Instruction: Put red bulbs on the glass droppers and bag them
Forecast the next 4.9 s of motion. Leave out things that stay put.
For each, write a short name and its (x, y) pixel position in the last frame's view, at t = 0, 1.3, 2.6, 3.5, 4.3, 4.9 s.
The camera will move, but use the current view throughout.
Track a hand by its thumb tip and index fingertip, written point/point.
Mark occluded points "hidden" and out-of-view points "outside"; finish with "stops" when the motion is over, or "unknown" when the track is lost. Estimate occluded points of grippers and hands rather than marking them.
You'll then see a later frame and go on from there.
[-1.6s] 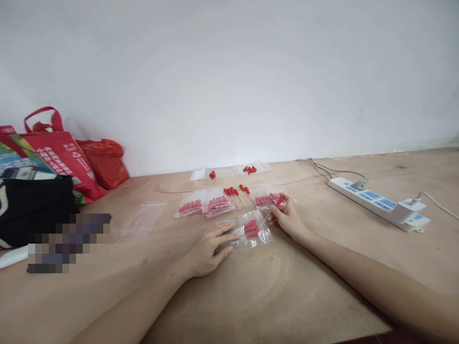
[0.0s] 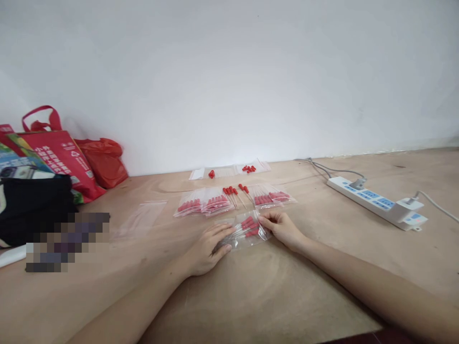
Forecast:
clear zip bag: (245, 230) (245, 233) (248, 232) (247, 232) (252, 235) (270, 195)
glass dropper with red bulb: hidden (256, 185) (272, 212) (247, 224) hidden hidden
left hand: (229, 246)/(237, 230) (228, 248)/(239, 238) (228, 248)/(239, 236) (228, 246)/(238, 233) (230, 249)/(240, 232) (156, 215)/(147, 218)
right hand: (257, 218)/(259, 224) (253, 192)/(255, 175) (269, 209)/(277, 199) (254, 222)/(259, 228) (257, 219)/(262, 223) (282, 194)/(286, 190)

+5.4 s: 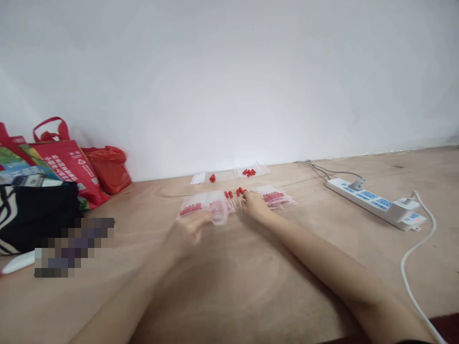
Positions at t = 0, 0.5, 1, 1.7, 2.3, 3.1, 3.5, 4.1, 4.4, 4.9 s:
clear zip bag: (206, 216) (232, 234) (237, 237) (237, 237) (234, 235) (239, 236) stops
glass dropper with red bulb: (240, 200) (239, 191) (273, 210) (263, 216) (248, 236) (243, 241) stops
glass dropper with red bulb: (243, 194) (243, 194) (243, 194) (243, 194) (243, 194) (243, 194) (243, 194) (240, 192) (266, 193) (266, 211)
left hand: (201, 224)/(210, 219) (234, 263)/(241, 242) (236, 252)/(242, 237) (237, 253)/(242, 237) (237, 252)/(242, 233) (231, 254)/(239, 237) stops
right hand: (242, 202)/(244, 203) (237, 195)/(237, 183) (271, 209)/(281, 194) (263, 209)/(273, 202) (257, 230)/(262, 227) (255, 237)/(259, 237) (257, 206)/(254, 209) (243, 196)/(242, 188) (263, 194)/(271, 175) (265, 209)/(276, 196)

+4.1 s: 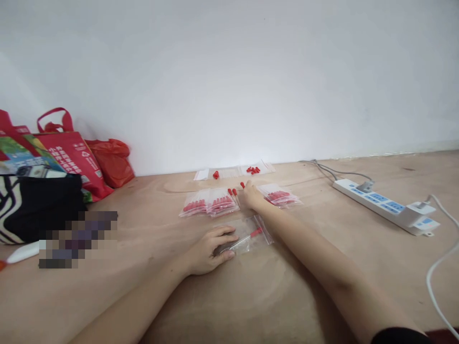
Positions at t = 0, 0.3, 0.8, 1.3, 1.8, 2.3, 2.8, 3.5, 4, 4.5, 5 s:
glass dropper with red bulb: (245, 189) (272, 191) (271, 210) (255, 226) (246, 233) hidden hidden hidden hidden hidden hidden
glass droppers with red bulbs: (255, 196) (255, 196) (255, 196) (255, 196) (255, 196) (250, 193) (261, 195) (270, 212) (250, 229) (248, 233) hidden
right hand: (246, 194)/(246, 185) (269, 192)/(277, 173) (270, 208)/(281, 195) (265, 212)/(269, 214) (264, 211)/(259, 214) (253, 194)/(250, 193) (259, 196)/(265, 176) (273, 204)/(273, 200) (258, 221)/(261, 219) (258, 220)/(262, 225) (261, 214)/(259, 214)

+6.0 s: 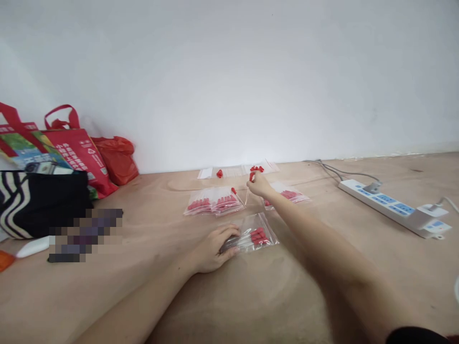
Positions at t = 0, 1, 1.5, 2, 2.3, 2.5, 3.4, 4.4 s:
glass dropper with red bulb: (249, 188) (265, 215) (250, 228) hidden hidden hidden hidden hidden
glass dropper with red bulb: (237, 196) (237, 196) (237, 196) (237, 196) (243, 189) (247, 184) (272, 207) (250, 221)
left hand: (238, 250)/(242, 240) (238, 248)/(242, 227) (239, 248)/(243, 227) (237, 249)/(247, 235) (237, 251)/(247, 237) (236, 250)/(247, 237) (237, 249)/(244, 231) (237, 248)/(244, 226)
right hand: (253, 183)/(253, 174) (269, 211)/(270, 210) (260, 223)/(258, 226) (242, 194)/(242, 189) unknown

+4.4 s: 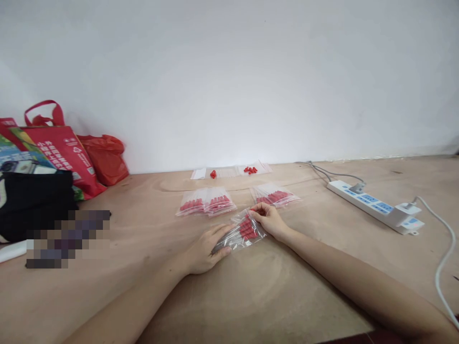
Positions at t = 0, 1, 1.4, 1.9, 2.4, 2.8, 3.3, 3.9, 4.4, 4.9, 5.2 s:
clear zip bag: (240, 232) (239, 232) (240, 232) (243, 235) (263, 207) (261, 196) (237, 203) stops
stack of bagged droppers: (219, 202) (219, 202) (219, 202) (219, 202) (219, 202) (215, 198) (201, 203) stops
stack of bagged droppers: (191, 204) (191, 204) (191, 204) (191, 204) (191, 204) (189, 202) (177, 204) stops
right hand: (248, 213)/(252, 212) (246, 215)/(247, 219) (251, 209)/(252, 213) (258, 219)/(255, 213) (275, 191)/(278, 195) (267, 198)/(268, 200) (245, 213)/(244, 214) (251, 212)/(243, 211) (253, 210)/(250, 213) (254, 210)/(251, 213) (252, 210)/(247, 211)

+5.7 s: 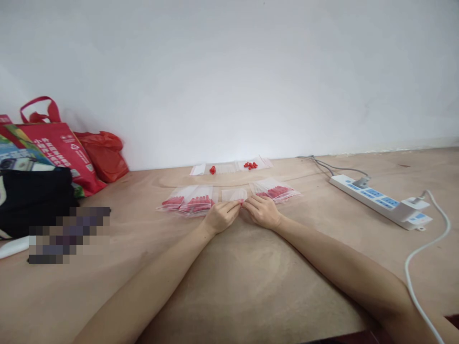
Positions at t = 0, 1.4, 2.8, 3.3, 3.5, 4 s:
clear zip bag: (275, 190) (275, 190) (263, 193) (266, 193) (265, 196) (239, 219)
left hand: (239, 210)/(243, 207) (229, 215)/(225, 217) (238, 209)/(241, 197) (258, 202)/(262, 203) (248, 203)/(258, 203) (226, 226)/(229, 228)
right hand: (246, 207)/(242, 208) (252, 207)/(256, 211) (268, 197)/(267, 191) (273, 202)/(269, 194) (270, 208)/(270, 195) (245, 243)/(243, 226)

